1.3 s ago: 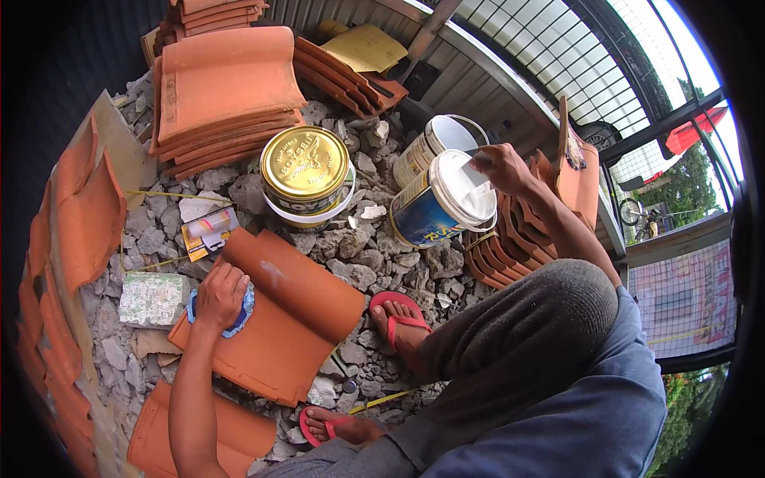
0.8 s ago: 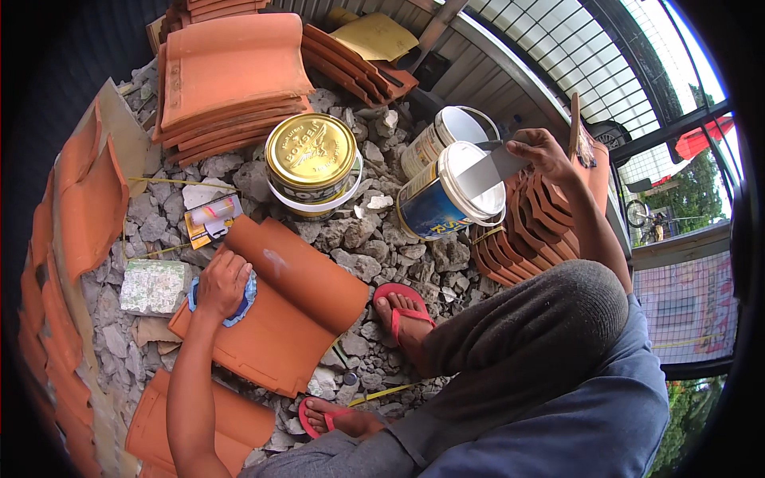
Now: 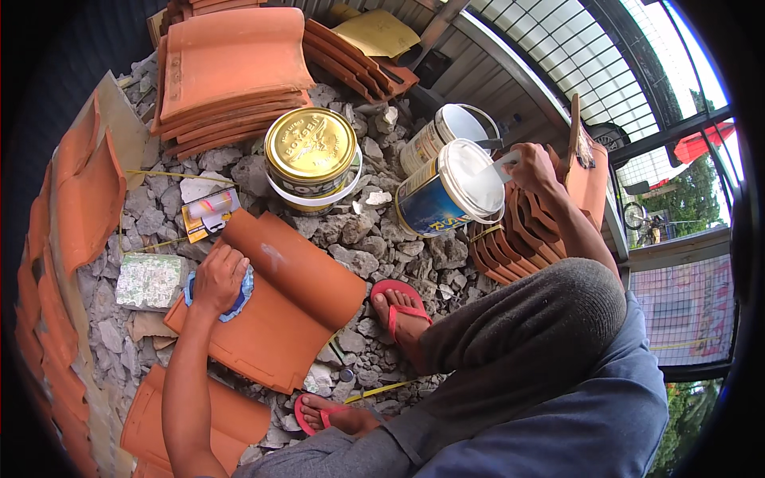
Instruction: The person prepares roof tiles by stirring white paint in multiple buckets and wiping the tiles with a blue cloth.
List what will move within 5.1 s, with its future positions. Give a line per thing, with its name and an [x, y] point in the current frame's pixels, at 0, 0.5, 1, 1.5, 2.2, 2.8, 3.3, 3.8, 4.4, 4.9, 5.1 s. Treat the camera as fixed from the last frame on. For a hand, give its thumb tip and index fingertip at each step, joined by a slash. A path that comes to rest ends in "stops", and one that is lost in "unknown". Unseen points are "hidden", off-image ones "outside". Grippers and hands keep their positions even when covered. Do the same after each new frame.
metal putty scraper blade: [491, 177] [489, 170] [498, 182] [494, 182] [491, 166] [490, 173] [486, 163] [485, 153] [482, 156] [480, 159] [486, 160]
right hand: [506, 168]/[507, 154] [500, 169]/[496, 159] [512, 178]/[516, 177] [506, 175]/[506, 170] [496, 166]/[496, 153] [498, 168]/[497, 164] [497, 154]/[500, 151] [486, 150]/[487, 141] [484, 152]/[486, 155] [484, 158]/[484, 163] [489, 158]/[486, 160]

